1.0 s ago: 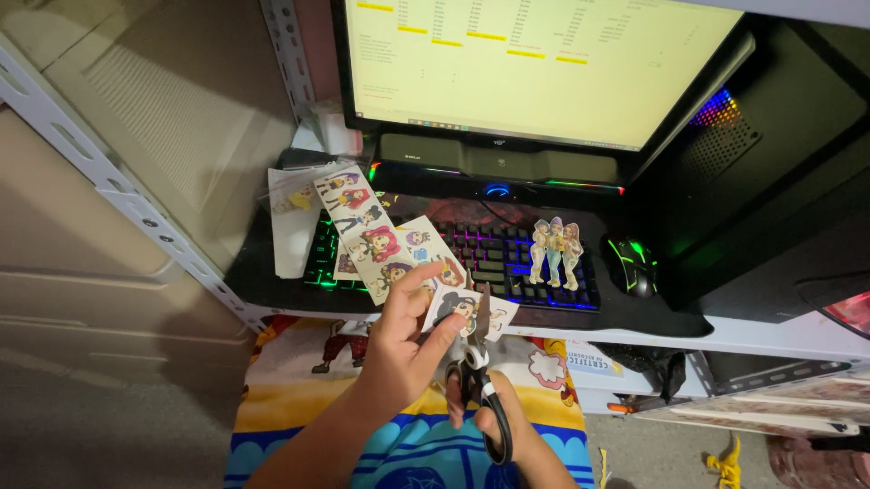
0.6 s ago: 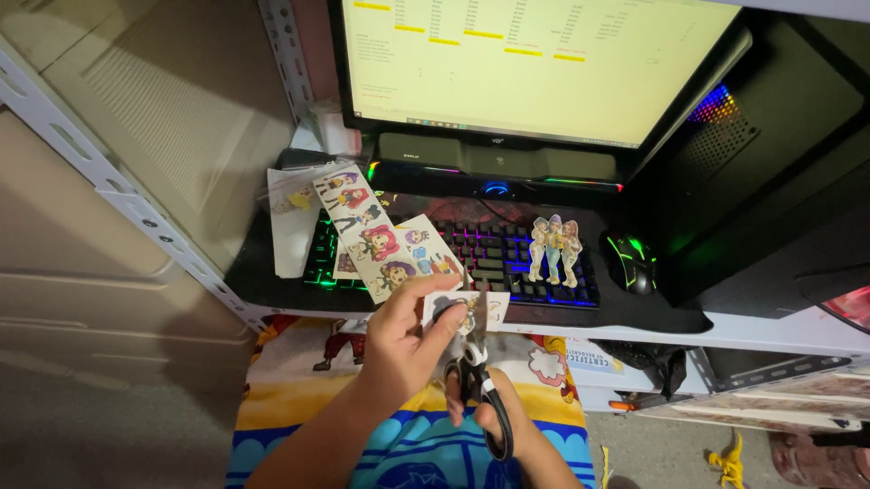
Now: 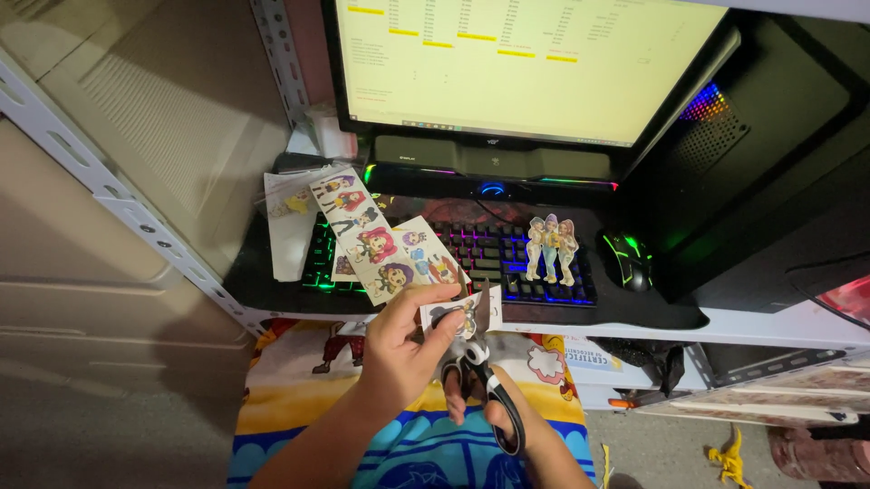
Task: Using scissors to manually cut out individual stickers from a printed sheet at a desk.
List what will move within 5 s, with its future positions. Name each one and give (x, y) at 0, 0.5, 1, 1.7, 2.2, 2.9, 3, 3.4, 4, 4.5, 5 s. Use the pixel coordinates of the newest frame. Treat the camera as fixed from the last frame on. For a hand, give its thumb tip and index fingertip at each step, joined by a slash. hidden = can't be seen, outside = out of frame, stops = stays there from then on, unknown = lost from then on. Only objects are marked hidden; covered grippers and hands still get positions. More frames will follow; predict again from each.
small sticker piece with black-haired cartoon girl: (461, 315) (462, 318) (465, 324) (473, 328) (472, 330) (476, 330) (476, 330) (473, 325) (450, 315) stops
left hand: (458, 318)/(453, 292) (461, 319)/(456, 295) (463, 324)/(458, 288) (460, 322)/(457, 301) (457, 317)/(451, 305) (453, 316)/(445, 312) (456, 316)/(445, 311) (467, 323)/(447, 291) (441, 306)/(438, 283) stops
right hand: (496, 409)/(460, 406) (494, 407)/(460, 404) (496, 407)/(461, 405) (494, 400)/(454, 396) (492, 400)/(455, 397) (487, 398)/(454, 397) stops

